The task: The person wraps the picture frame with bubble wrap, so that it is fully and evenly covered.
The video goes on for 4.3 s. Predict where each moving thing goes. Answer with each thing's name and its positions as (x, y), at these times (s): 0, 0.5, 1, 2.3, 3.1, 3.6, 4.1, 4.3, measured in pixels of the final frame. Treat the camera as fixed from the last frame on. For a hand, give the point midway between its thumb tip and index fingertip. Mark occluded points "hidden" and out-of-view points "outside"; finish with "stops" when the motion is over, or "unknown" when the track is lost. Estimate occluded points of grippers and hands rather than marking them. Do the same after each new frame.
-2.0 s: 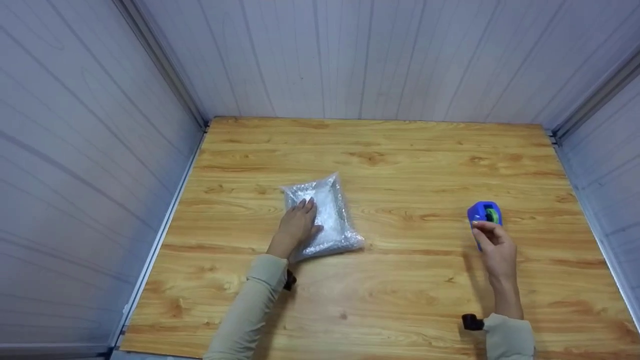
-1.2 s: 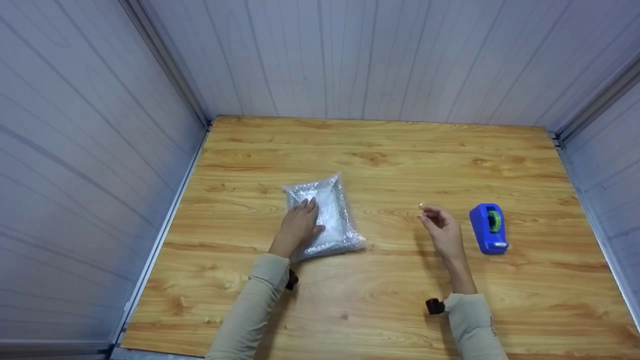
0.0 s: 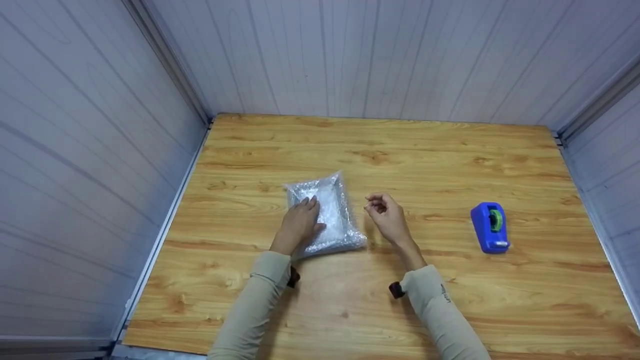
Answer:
strip of clear tape: (366, 203) (358, 201) (351, 200) (329, 201) stops
right hand: (364, 201) (355, 200) (347, 198) (326, 199) stops

